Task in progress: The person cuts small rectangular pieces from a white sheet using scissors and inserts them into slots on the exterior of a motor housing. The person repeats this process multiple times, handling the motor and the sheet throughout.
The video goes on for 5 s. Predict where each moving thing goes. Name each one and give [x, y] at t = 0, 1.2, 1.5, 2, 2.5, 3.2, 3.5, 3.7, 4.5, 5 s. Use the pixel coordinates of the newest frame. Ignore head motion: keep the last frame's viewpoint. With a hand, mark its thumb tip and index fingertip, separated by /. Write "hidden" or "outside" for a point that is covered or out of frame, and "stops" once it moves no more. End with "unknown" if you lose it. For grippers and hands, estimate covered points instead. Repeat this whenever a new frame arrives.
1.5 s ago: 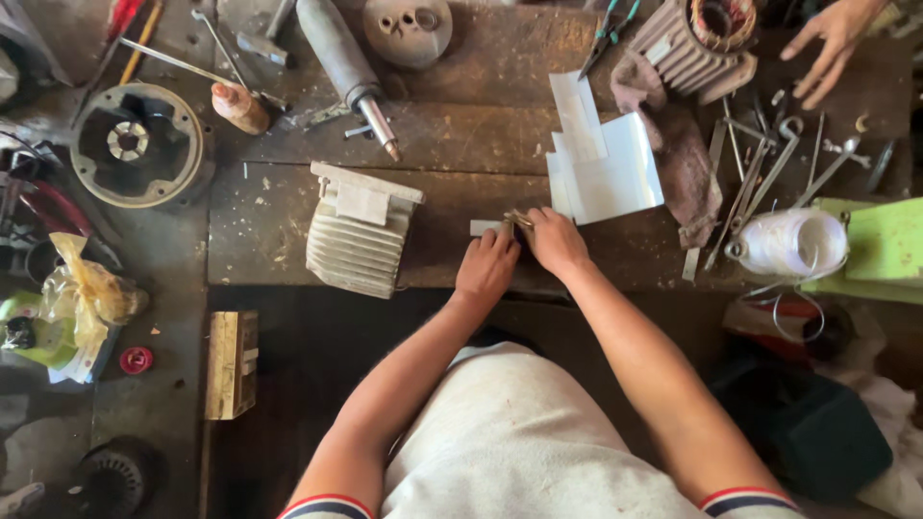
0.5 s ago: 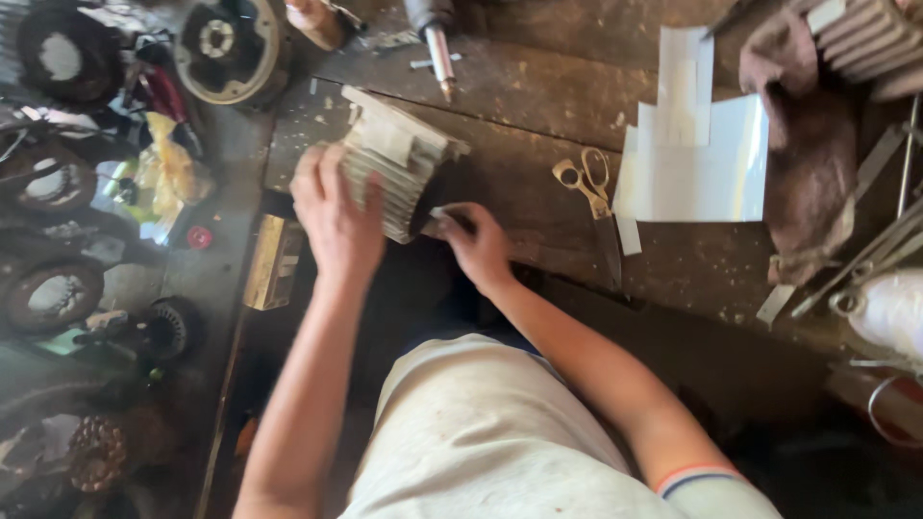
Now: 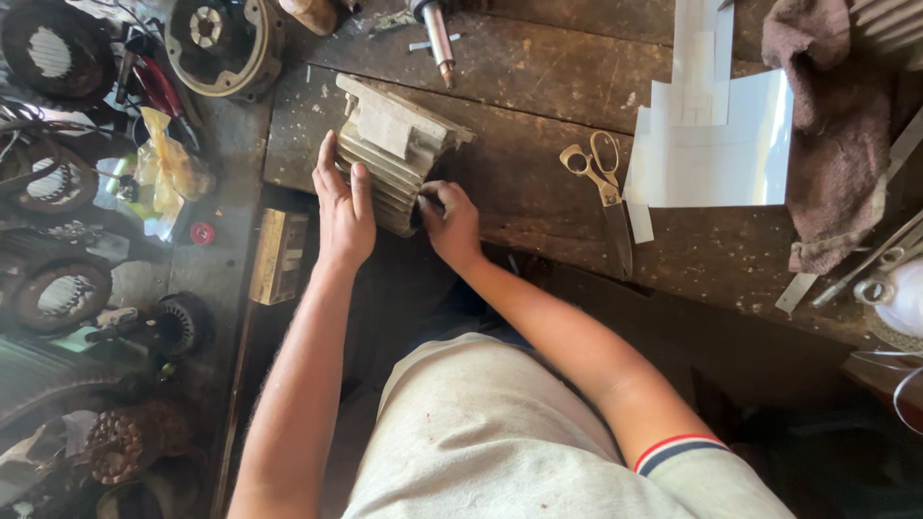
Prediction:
grey finned motor housing: [392, 156] [395, 159] [399, 158] [397, 152] [407, 166] [419, 168] [405, 130] [400, 161] [425, 143] [411, 145]
left hand: [358, 167]/[325, 135] [362, 170]/[344, 144] [363, 170]/[347, 144] [363, 168]/[347, 148] [386, 94]/[348, 104] [333, 131]/[347, 95] [307, 154]/[292, 104] [330, 151]/[271, 99] [427, 143]/[411, 47] [412, 126]/[354, 49]
right hand: [422, 196]/[424, 189] [424, 204]/[426, 194] [429, 198]/[436, 191] [424, 210]/[433, 197] [493, 213]/[494, 209] [452, 210]/[473, 197] [392, 63]/[390, 50] [373, 90]/[367, 75] [487, 143]/[490, 115] [594, 223]/[601, 212]

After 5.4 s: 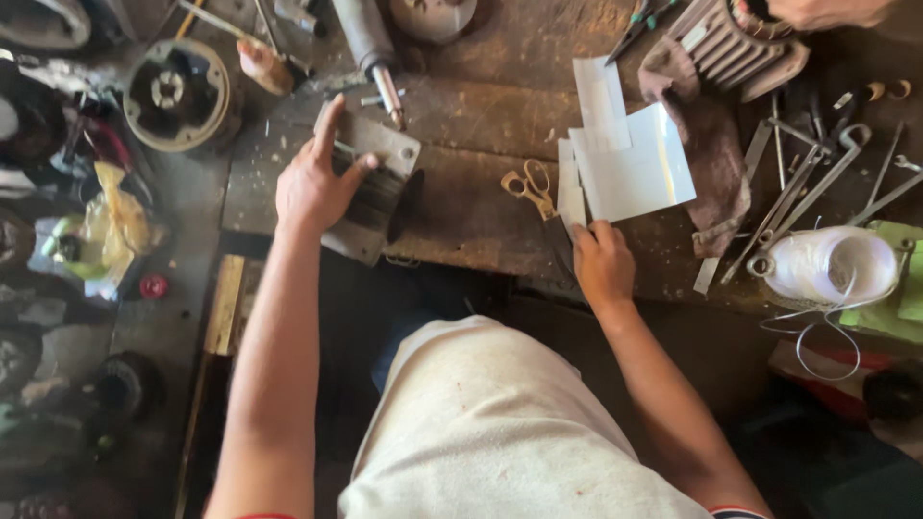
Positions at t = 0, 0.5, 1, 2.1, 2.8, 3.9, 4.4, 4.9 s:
small white strip: hidden [616, 250] [616, 250] [519, 280] [443, 306] [466, 291] [467, 294] [462, 284]
left hand: [375, 162]/[333, 96] [368, 171]/[342, 120] [374, 189]/[354, 152] [506, 300]/[502, 278] [424, 300]/[420, 290] [435, 303]/[426, 274] [436, 293]/[440, 280] [438, 280]/[435, 272]
right hand: [576, 242]/[573, 227] [605, 304]/[606, 278] [602, 294]/[615, 269] [519, 284]/[523, 273] [436, 314]/[433, 300] [457, 287]/[467, 282] [459, 296]/[469, 282] [450, 296]/[453, 287]

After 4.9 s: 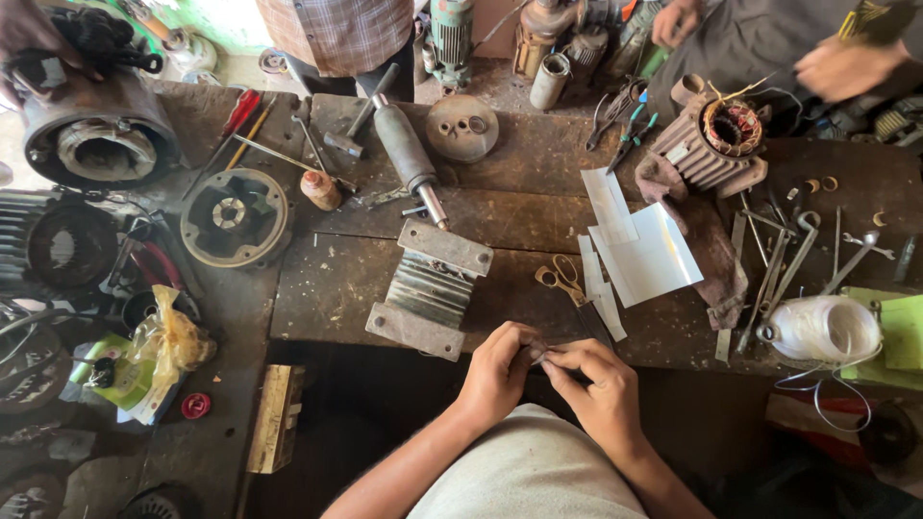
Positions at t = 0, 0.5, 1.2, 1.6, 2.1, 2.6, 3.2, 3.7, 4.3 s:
brass-handled scissors: [574, 293] [574, 293] [574, 293] [563, 285] [561, 307] [572, 306] [584, 312] [602, 317] [574, 315]
small white strip: [539, 355] [542, 365] [542, 368] [533, 331] [525, 297] [525, 296] [549, 309] [543, 308] [536, 307]
left hand: [533, 352]/[533, 345] [542, 352]/[541, 341] [543, 353]/[538, 347] [530, 313]/[535, 301] [534, 330]/[538, 301] [539, 329]/[540, 307] [559, 346]/[554, 336] [547, 309]/[548, 299] [554, 343]/[556, 310]
right hand: [550, 365]/[555, 356] [556, 349]/[562, 343] [553, 355]/[554, 349] [559, 295]/[574, 272] [558, 306]/[557, 296] [564, 296]/[559, 286] [558, 310]/[554, 302] [572, 308]/[582, 299] [568, 311]/[575, 308]

